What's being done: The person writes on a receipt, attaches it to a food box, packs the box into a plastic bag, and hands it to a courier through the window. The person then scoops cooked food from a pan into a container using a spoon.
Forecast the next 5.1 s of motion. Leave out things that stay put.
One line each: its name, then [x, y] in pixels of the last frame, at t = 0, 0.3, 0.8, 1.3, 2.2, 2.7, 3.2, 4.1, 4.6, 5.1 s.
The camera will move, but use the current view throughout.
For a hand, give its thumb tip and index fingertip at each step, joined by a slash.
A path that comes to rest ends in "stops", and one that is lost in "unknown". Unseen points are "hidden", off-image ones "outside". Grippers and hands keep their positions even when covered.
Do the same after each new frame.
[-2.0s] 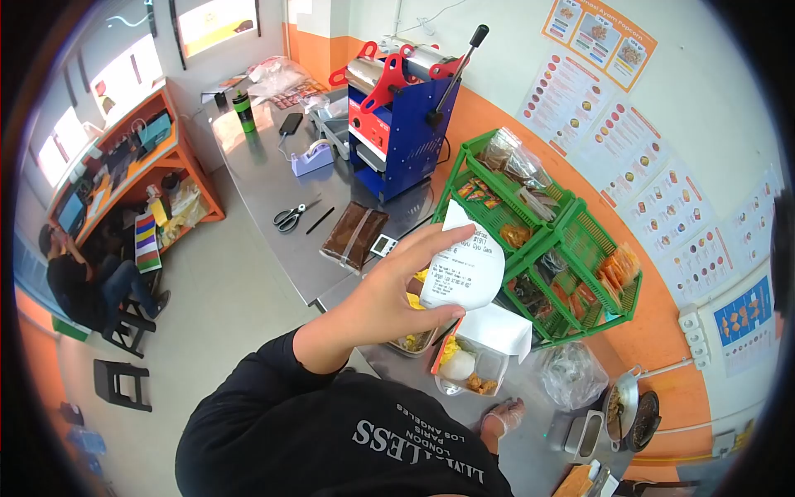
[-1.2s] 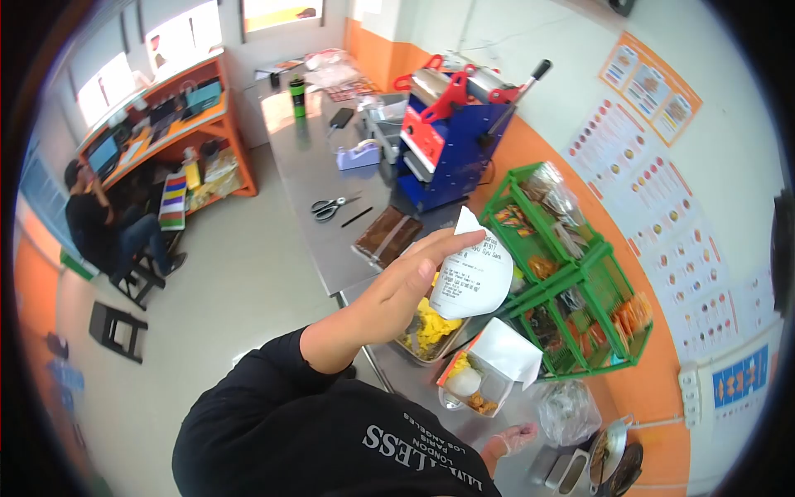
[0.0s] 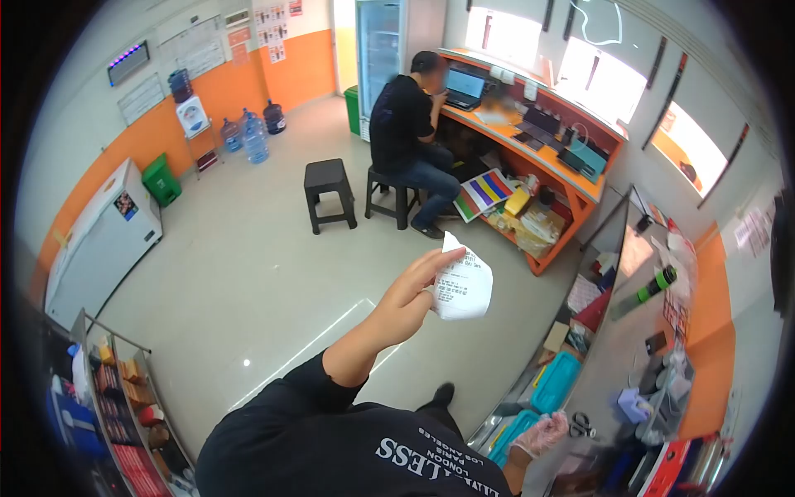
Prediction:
white paper receipt: [463, 282] [473, 193] [434, 128] [420, 106] [418, 116] [416, 120] [414, 119] [430, 111] [433, 114] [426, 121]
left hand: [427, 295]/[460, 253] [447, 206]/[466, 171] [434, 144]/[432, 118] [420, 118]/[418, 100] [424, 125]/[414, 109] [422, 128]/[412, 113] [420, 127]/[410, 112] [435, 119]/[425, 104] [440, 125]/[430, 108] [434, 132]/[423, 115]
right hand: [546, 418]/[556, 414] [591, 345]/[601, 338] [571, 226]/[574, 219] [548, 194]/[549, 188] [551, 160]/[551, 156] [547, 164]/[547, 162] [547, 163]/[548, 162] [504, 130]/[502, 126] [459, 128]/[441, 118] [451, 139]/[433, 126]

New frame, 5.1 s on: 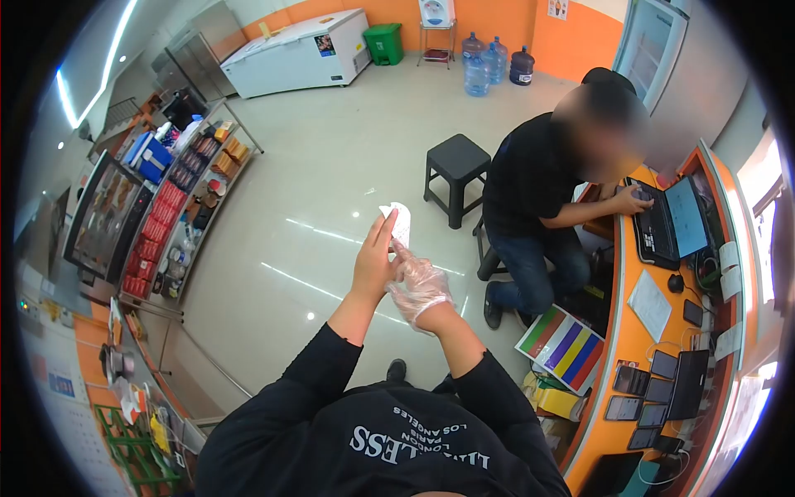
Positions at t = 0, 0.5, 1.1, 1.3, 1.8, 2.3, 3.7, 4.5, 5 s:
white paper receipt: [399, 224] [398, 223] [409, 214] [408, 213] [410, 218] [416, 227] [161, 346] [162, 439] [164, 430]
left hand: [403, 250]/[396, 211] [400, 250]/[395, 211] [407, 238]/[403, 202] [409, 236]/[403, 199] [414, 241]/[408, 204] [421, 250]/[413, 212] [156, 359]/[147, 352] [152, 437]/[149, 442] [162, 429]/[163, 437]
right hand: [391, 287]/[396, 242] [388, 283]/[394, 242] [399, 277]/[403, 236] [409, 287]/[406, 242] [509, 374]/[511, 360] [524, 419]/[521, 419] [274, 326]/[279, 320] [88, 391]/[95, 400] [117, 434]/[118, 436]

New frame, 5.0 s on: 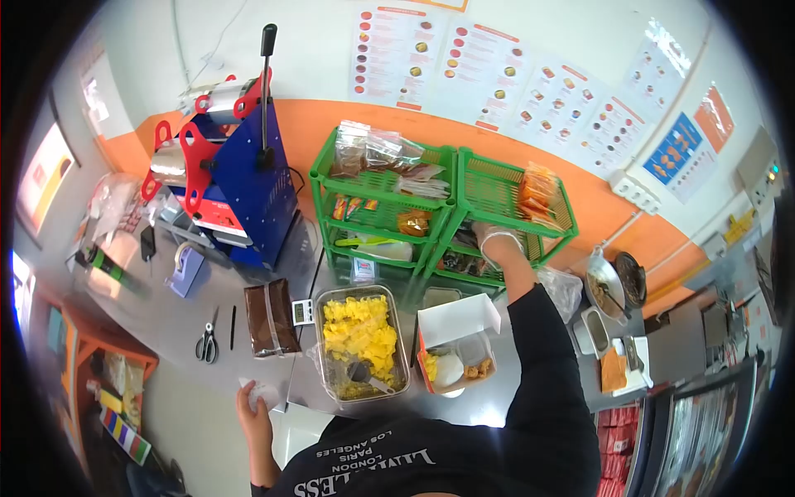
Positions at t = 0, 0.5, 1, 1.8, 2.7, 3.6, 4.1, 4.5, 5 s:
white paper receipt: [263, 396] [342, 424] [368, 437] [391, 420] [508, 344] stops
white and orange food box: [457, 348] [457, 348] [457, 348] [457, 348] [461, 351] [454, 363] [449, 362] [456, 360] [463, 359]
small dark sauce packet: hidden hidden [479, 276] [452, 346] [470, 354] hidden hidden hidden hidden
left hand: [260, 399]/[254, 383] [351, 433]/[344, 417] [385, 450]/[376, 435] [413, 439]/[403, 420] [448, 369]/[431, 349] [424, 363]/[422, 363] [420, 372]/[409, 368] [439, 373]/[417, 356] [550, 365]/[544, 339]
right hand: [474, 230]/[475, 225] [459, 255]/[465, 236] [476, 271]/[467, 265] [451, 349]/[450, 344] [523, 347]/[533, 330] [494, 341]/[488, 334] [486, 348]/[482, 344] [483, 350]/[478, 336] [574, 298]/[565, 281]

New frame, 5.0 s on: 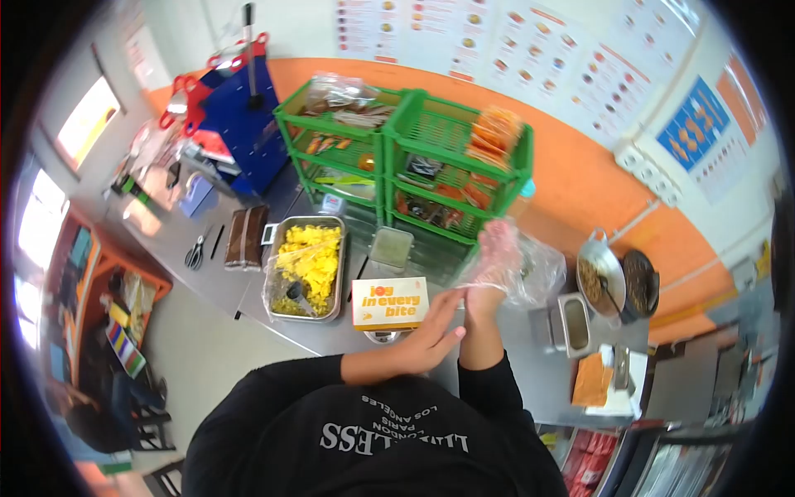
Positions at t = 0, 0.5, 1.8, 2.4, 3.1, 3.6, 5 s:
white paper receipt: [456, 306] [456, 306] [456, 306] [456, 306] [459, 337] [470, 329] [470, 327]
black pen: [361, 267] hidden [356, 278] [464, 311] [477, 341] [490, 326] [489, 345]
clear plastic glove: [494, 258] [457, 256] [285, 204] [361, 248] stops
left hand: [457, 324]/[458, 290] [434, 218]/[424, 208] [275, 215]/[260, 198] [441, 318]/[442, 302] [441, 362]/[452, 348] [444, 358]/[457, 339] [443, 358]/[458, 339]
right hand: [501, 245]/[495, 225] [444, 287]/[447, 269] [359, 264]/[350, 262] [461, 308]/[463, 300] [475, 342]/[474, 337] [484, 320]/[485, 313] [471, 338]/[474, 338]

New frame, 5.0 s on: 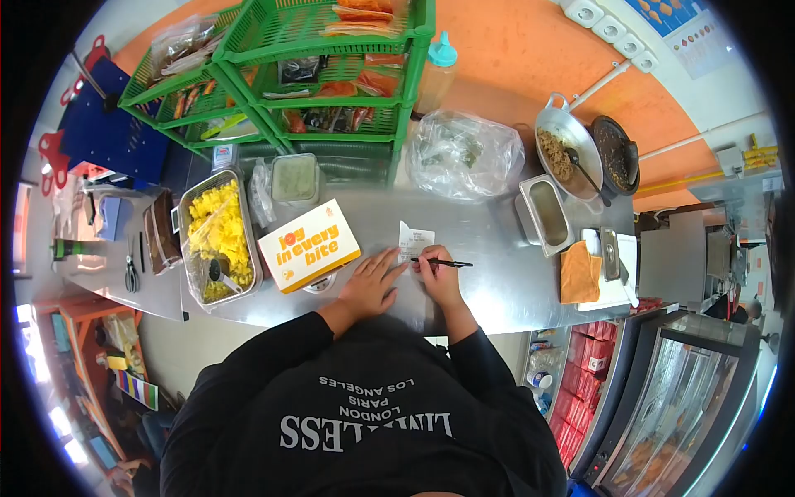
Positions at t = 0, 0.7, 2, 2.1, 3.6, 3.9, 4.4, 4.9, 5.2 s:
white paper receipt: [416, 244] [416, 244] [415, 248] [415, 247] [347, 233] [355, 234] [358, 237] [350, 236] [349, 236]
black pen: [443, 262] [440, 264] [458, 229] stops
left hand: [394, 290]/[404, 263] [394, 290]/[404, 269] [375, 314]/[387, 291] [357, 319]/[362, 297] [312, 277]/[296, 246] [313, 271]/[292, 238] [308, 283]/[297, 260] [300, 288]/[288, 283] [294, 296]/[289, 285]
right hand: [420, 257]/[423, 257] [420, 259]/[424, 260] [413, 268]/[429, 257] [415, 267]/[427, 250] [342, 251]/[336, 241] [346, 255]/[339, 241] [344, 257]/[337, 244] [336, 260]/[325, 249] [336, 262]/[324, 247]

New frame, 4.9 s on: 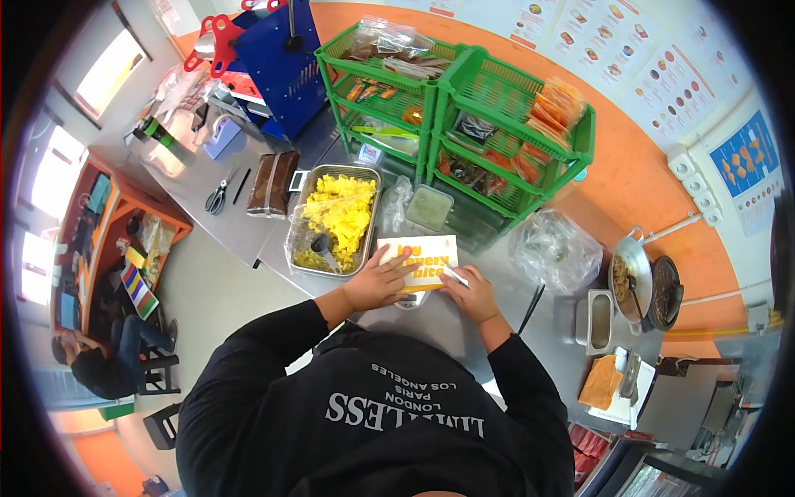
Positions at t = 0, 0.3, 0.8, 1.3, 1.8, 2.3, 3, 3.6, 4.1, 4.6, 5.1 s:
white paper receipt: [456, 276] [456, 276] [456, 275] [454, 273] [488, 246] [333, 187] [233, 163] [245, 167] stops
white and orange food box: [417, 263] [417, 263] [419, 262] [417, 260] [403, 256] [215, 232] [143, 198] [176, 160] stops
left hand: [401, 296]/[395, 287] [398, 300]/[401, 288] [395, 286]/[413, 243] [408, 296]/[427, 258] [405, 281]/[410, 232] [219, 266]/[202, 214] [142, 215]/[136, 189] [175, 171]/[173, 152] [175, 169]/[173, 160] stops
right hand: [443, 289]/[441, 276] [442, 290]/[442, 274] [443, 288]/[442, 271] [442, 286]/[441, 273] [462, 264]/[462, 247] [306, 190]/[310, 173] [215, 160]/[217, 149] [205, 138]/[208, 142] [204, 149]/[206, 154] [182, 155]/[185, 152] [179, 162]/[182, 156]

